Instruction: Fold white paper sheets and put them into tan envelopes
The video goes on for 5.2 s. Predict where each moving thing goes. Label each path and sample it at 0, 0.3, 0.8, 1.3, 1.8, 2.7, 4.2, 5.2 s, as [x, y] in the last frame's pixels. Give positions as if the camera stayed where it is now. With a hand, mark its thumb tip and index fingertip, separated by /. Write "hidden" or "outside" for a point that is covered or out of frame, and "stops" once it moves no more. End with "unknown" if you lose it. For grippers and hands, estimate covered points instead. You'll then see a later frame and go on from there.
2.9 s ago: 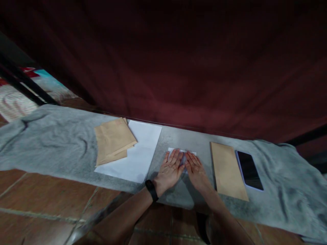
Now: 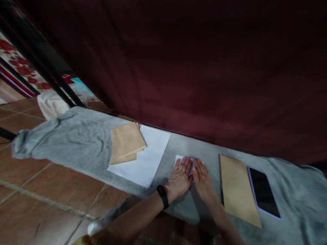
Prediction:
folded white paper sheet: [190, 167] [190, 167] [192, 169] [192, 170] [191, 167] [187, 168] [194, 182] hidden
tan envelope: [128, 140] [128, 140] [128, 140] [128, 140] [128, 140] [128, 140] [177, 158] [185, 170]
right hand: [194, 172]/[193, 161] [193, 173]/[194, 161] [199, 169]/[198, 161] [196, 172]/[196, 161] [192, 177]/[193, 166] [190, 177]/[192, 164] [195, 175]/[191, 167] [207, 173]/[203, 173]

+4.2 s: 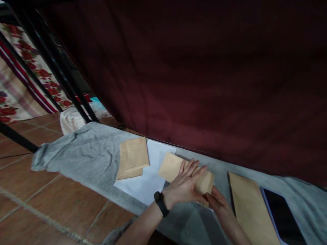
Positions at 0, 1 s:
tan envelope: [185, 174] [194, 188]
left hand: [208, 207]/[207, 170] [204, 210]/[215, 180]
right hand: [204, 194]/[200, 185] [216, 192]/[213, 193]

